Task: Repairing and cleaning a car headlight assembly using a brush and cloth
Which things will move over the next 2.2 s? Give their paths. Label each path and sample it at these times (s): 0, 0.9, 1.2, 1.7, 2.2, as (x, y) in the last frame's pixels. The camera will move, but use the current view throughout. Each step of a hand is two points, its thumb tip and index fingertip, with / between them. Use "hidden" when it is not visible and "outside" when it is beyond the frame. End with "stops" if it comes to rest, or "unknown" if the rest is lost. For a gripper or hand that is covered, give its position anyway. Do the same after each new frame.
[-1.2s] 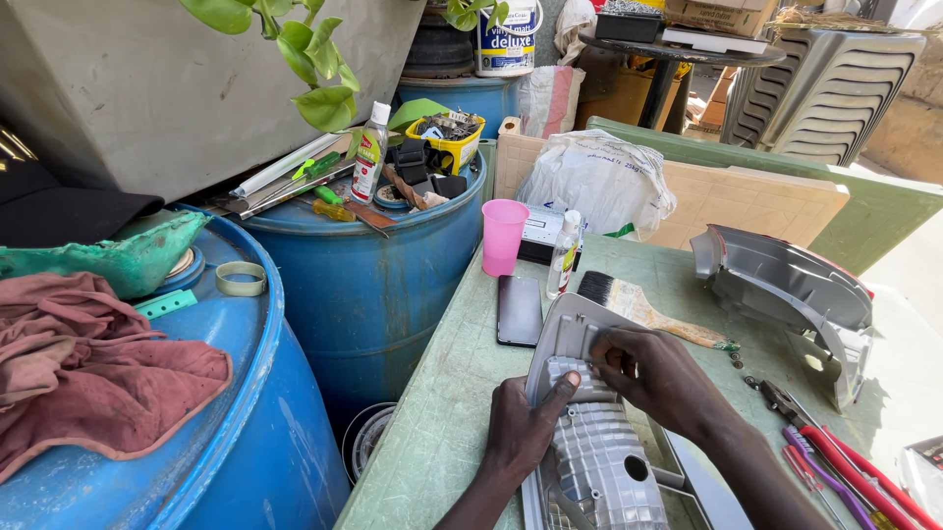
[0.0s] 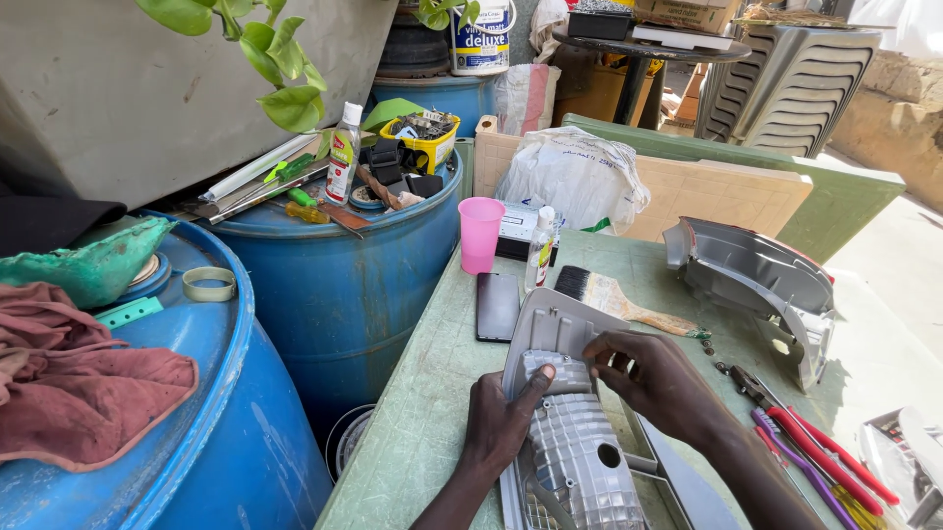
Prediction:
red-handled pliers: (803, 428) (803, 428) (803, 428) (790, 417) (794, 402)
right hand: (593, 366)/(586, 368) (573, 358)/(566, 355) (591, 364)/(575, 334) (781, 424)/(798, 439) (786, 406)/(788, 408)

